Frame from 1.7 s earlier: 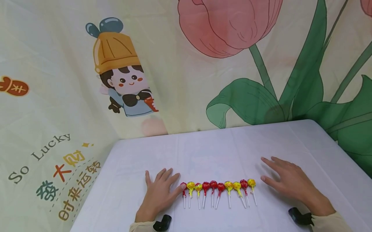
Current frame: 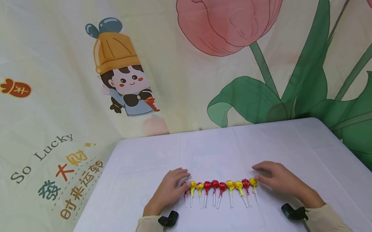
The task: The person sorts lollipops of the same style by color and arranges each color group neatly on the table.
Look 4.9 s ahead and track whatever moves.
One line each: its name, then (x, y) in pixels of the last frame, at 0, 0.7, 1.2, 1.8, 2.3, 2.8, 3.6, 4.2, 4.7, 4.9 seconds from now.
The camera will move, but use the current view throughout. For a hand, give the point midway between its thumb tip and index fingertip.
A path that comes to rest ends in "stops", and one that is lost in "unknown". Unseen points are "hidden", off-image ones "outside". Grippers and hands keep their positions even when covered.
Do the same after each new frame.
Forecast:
yellow lollipop: (254, 186) (254, 186) (254, 186) (254, 186) (255, 186) (256, 183) (257, 178) (256, 177) (254, 172) (253, 170)
right hand: (241, 172) (241, 176) (241, 178) (240, 179) (241, 181) (241, 177) (243, 173) (242, 171) (241, 166) (239, 163)

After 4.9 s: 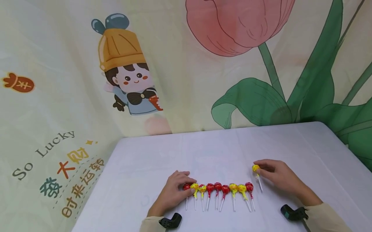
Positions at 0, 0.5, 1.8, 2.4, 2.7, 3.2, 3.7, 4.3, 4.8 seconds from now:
yellow lollipop: (257, 173) (253, 169) (248, 158) (244, 154) (240, 152) (236, 150) (230, 149) (226, 151) (222, 150)
right hand: (243, 165) (239, 162) (235, 152) (231, 148) (228, 146) (224, 145) (218, 144) (214, 146) (211, 145)

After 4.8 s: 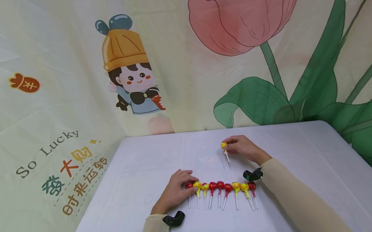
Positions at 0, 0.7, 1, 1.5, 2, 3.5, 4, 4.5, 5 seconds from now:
yellow lollipop: (224, 149) (217, 150) (214, 151) (214, 151) (211, 151) stops
right hand: (213, 145) (205, 146) (203, 146) (202, 147) (200, 146) (198, 148) (199, 148) (200, 148) (205, 145)

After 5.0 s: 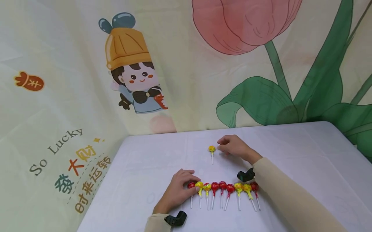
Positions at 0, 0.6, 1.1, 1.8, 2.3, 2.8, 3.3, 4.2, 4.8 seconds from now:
right hand: (207, 145) (214, 145) (221, 152) (227, 160) (232, 164) (234, 172) (235, 178) (235, 182) (234, 182)

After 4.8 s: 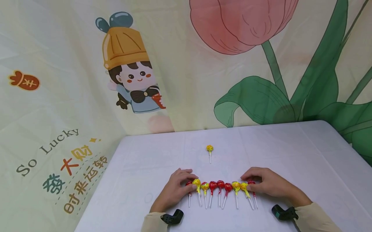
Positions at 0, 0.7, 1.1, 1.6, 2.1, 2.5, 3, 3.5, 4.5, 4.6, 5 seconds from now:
yellow lollipop: (197, 187) (197, 184) (196, 183) (195, 182) (193, 177) (192, 170) (193, 166) (195, 162) (199, 154) stops
left hand: (188, 180) (186, 177) (185, 177) (185, 176) (183, 171) (182, 164) (183, 160) (185, 156) (189, 148) stops

